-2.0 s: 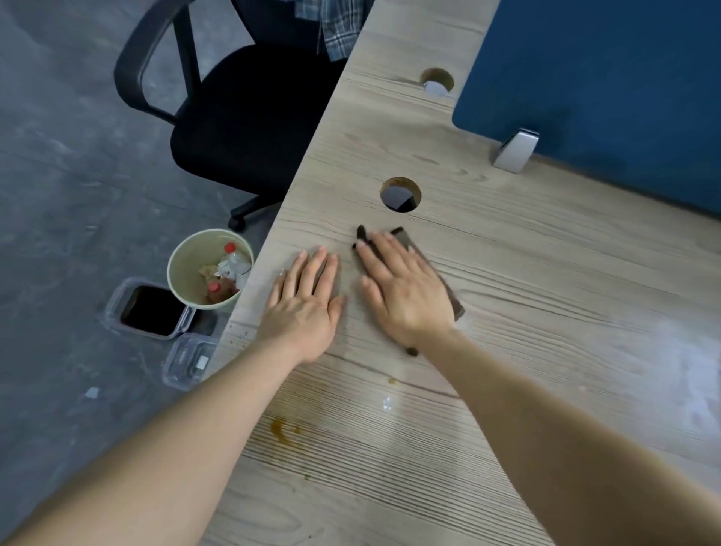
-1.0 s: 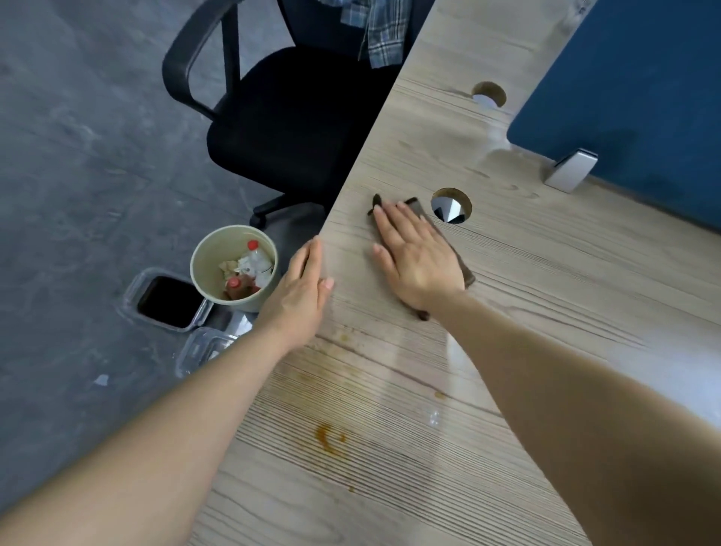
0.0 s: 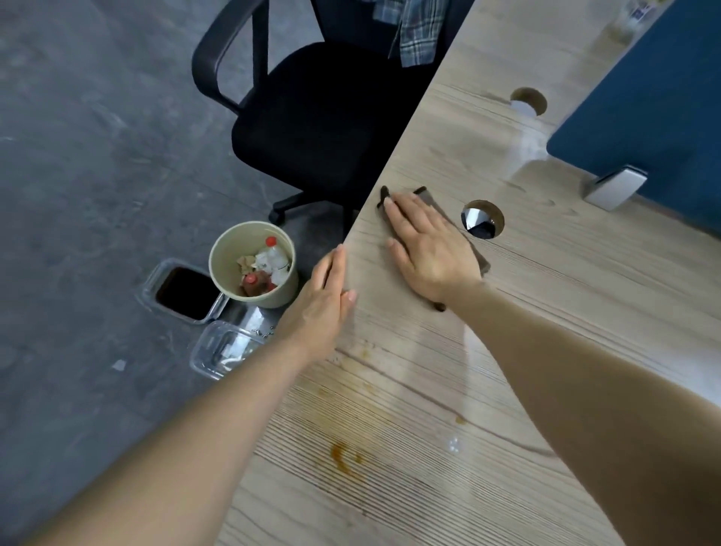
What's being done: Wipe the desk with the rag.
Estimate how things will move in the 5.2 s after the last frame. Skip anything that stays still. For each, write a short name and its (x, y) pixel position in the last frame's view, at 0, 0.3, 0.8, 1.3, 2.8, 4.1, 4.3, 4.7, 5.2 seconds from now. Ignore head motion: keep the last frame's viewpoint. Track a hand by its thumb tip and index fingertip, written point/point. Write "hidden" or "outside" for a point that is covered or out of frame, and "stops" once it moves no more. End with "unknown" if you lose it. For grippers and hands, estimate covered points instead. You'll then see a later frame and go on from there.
dark brown folded rag: (435, 245) (410, 296) (404, 274) (406, 226) (410, 335) (502, 426) (511, 423) (507, 444) (549, 438)
left hand: (354, 285)/(339, 240) (354, 285)/(338, 240) (356, 285)/(339, 243) (350, 288)/(336, 243) (279, 382)/(287, 319) (399, 387)/(395, 330) (398, 384)/(396, 329) (405, 397)/(414, 342) (435, 451)/(431, 390)
right hand: (390, 235)/(390, 198) (372, 292)/(359, 262) (370, 266)/(357, 240) (371, 217)/(366, 183) (371, 326)/(362, 286) (466, 409)/(471, 360) (476, 407)/(471, 357) (462, 430)/(467, 379) (515, 424)/(523, 375)

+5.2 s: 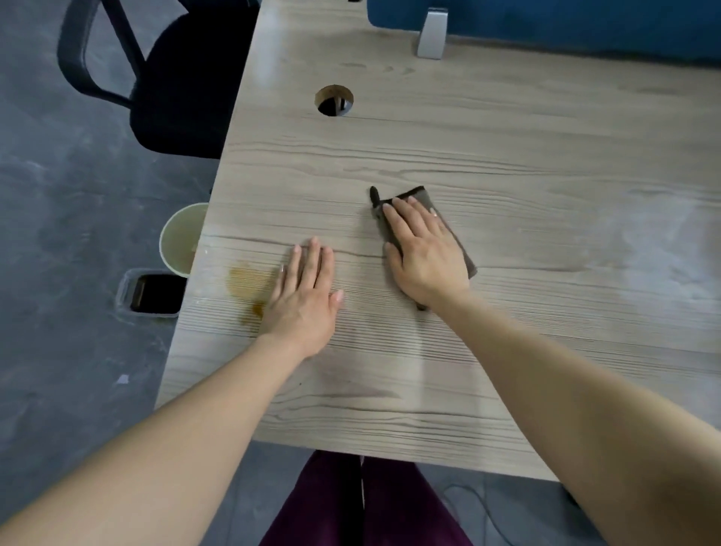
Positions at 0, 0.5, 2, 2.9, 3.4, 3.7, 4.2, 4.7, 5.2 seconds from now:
dark brown folded rag: (424, 245) (443, 243) (375, 380) (407, 381) (400, 394) (347, 381) (324, 368) (311, 368) (305, 372)
left hand: (337, 285)/(322, 242) (336, 284)/(323, 241) (303, 377)/(302, 330) (302, 376)/(305, 329) (256, 380)/(247, 331) (255, 383)/(234, 332) stops
right hand: (391, 241)/(394, 208) (410, 235)/(415, 203) (336, 377)/(337, 333) (367, 362)/(385, 318) (358, 369)/(381, 328) (302, 366)/(316, 320) (275, 355)/(296, 307) (260, 356)/(281, 308) (255, 363)/(271, 315)

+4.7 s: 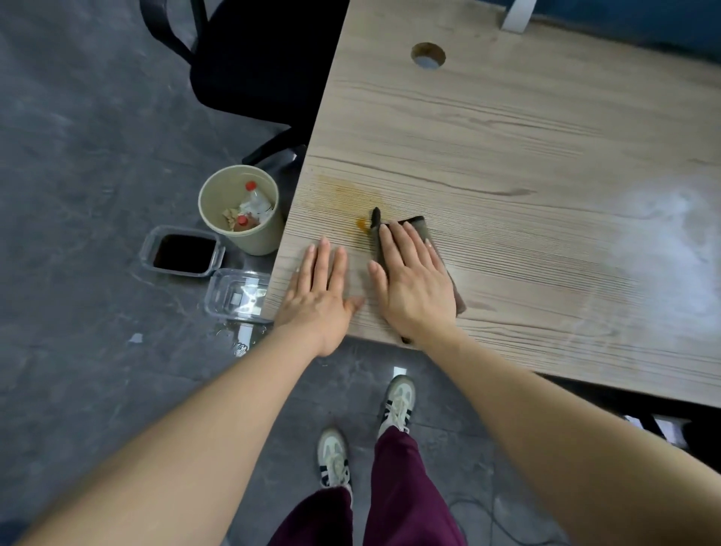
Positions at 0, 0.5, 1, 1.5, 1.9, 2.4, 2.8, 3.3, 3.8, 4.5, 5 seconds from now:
dark brown folded rag: (416, 277) (411, 279) (390, 277) (384, 273) (380, 209) (368, 202) (366, 220) (364, 216) (345, 208) (327, 198) (323, 215)
left hand: (361, 288)/(338, 242) (360, 289)/(337, 244) (351, 293)/(333, 243) (424, 272)/(398, 229) (416, 214)/(399, 171) (404, 199)/(384, 159) (401, 214)/(385, 172) (397, 212)/(384, 172) (378, 202)/(358, 162) (362, 185)/(338, 150) (358, 202)/(330, 166)
right hand: (373, 259)/(386, 223) (370, 263)/(377, 229) (350, 259)/(357, 222) (441, 265)/(431, 237) (444, 255)/(431, 235) (443, 252)/(432, 236) (423, 216)/(417, 198) (416, 214)/(416, 199) (417, 212)/(418, 199) (416, 214)/(419, 206) (417, 220)/(422, 212)

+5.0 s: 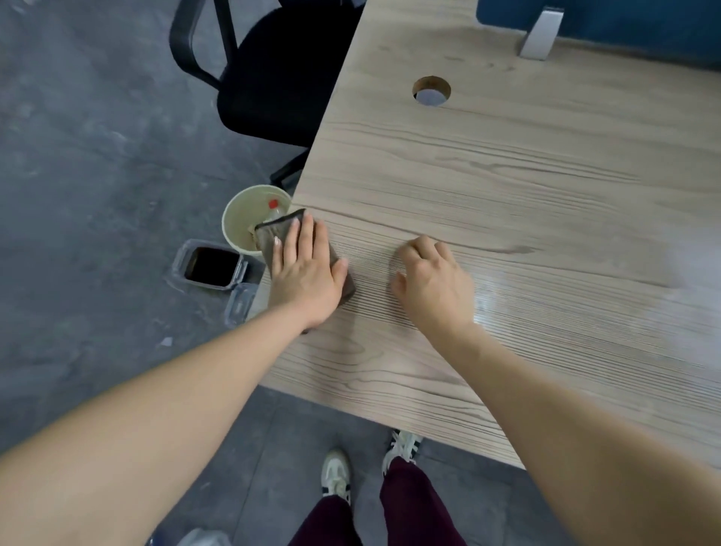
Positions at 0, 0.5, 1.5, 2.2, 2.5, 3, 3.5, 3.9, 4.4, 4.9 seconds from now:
dark brown folded rag: (303, 266) (299, 305) (275, 342) (329, 345) (271, 338) (280, 369) (277, 375) (317, 374) (517, 433) (501, 430)
left hand: (340, 253)/(314, 215) (336, 293)/(306, 252) (314, 336)/(287, 289) (368, 356)/(355, 300) (309, 338)/(287, 291) (320, 375)/(302, 324) (294, 408)/(277, 329) (320, 402)/(321, 335) (499, 446)/(537, 400) (502, 459)/(525, 392)
right hand: (399, 276)/(407, 267) (400, 270)/(404, 261) (409, 282)/(401, 265) (434, 349)/(441, 330) (413, 370)/(409, 346) (412, 381)/(409, 351) (421, 397)/(410, 357) (430, 392)/(412, 357) (593, 469)/(585, 435) outside

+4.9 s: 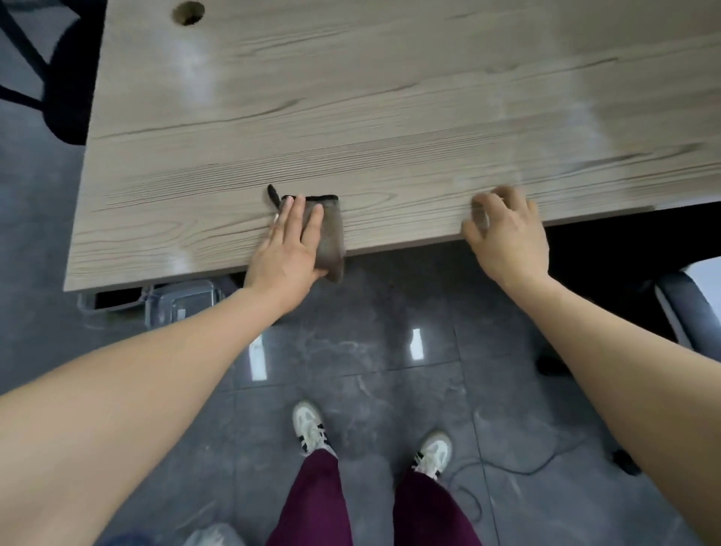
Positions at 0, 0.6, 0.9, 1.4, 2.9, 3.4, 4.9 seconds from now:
dark brown folded rag: (311, 238) (407, 224) (472, 210) (547, 200) outside outside (684, 142)
left hand: (327, 263)/(312, 197) (406, 254)/(397, 185) (464, 244)/(461, 170) (517, 227)/(541, 167) outside outside (669, 166)/(647, 111)
right hand: (472, 218)/(478, 204) (486, 227)/(485, 203) (508, 221)/(499, 199) (592, 205)/(597, 193) outside outside outside

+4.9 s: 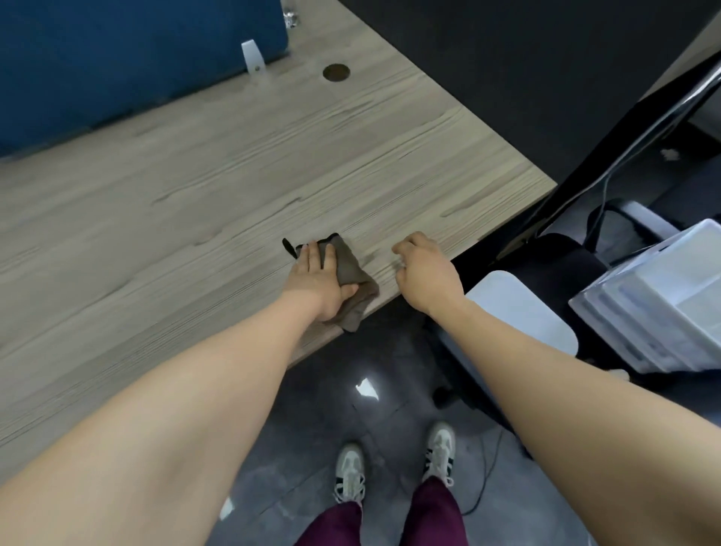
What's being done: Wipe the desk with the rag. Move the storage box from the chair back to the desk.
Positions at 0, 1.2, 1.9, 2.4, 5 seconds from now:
dark brown folded rag: (336, 279) (305, 269) stops
white plastic storage box with drawers: (665, 302) (665, 302) (638, 313) (631, 312) (335, 52)
left hand: (357, 281)/(328, 239) (698, 262)/(676, 248) (675, 275)/(635, 247) (640, 269)/(633, 264) (270, 1)/(262, 18)
right hand: (406, 266)/(394, 244) outside outside outside outside

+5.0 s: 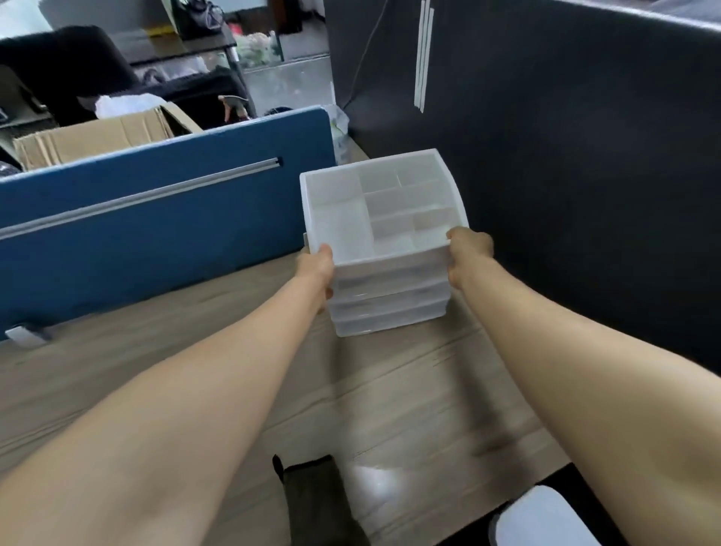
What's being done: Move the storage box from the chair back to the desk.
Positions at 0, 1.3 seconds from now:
white plastic storage box with drawers: (384, 240) (403, 184)
left hand: (324, 249)/(317, 250) (350, 176)/(361, 189)
right hand: (450, 238)/(454, 240) (435, 175)/(443, 192)

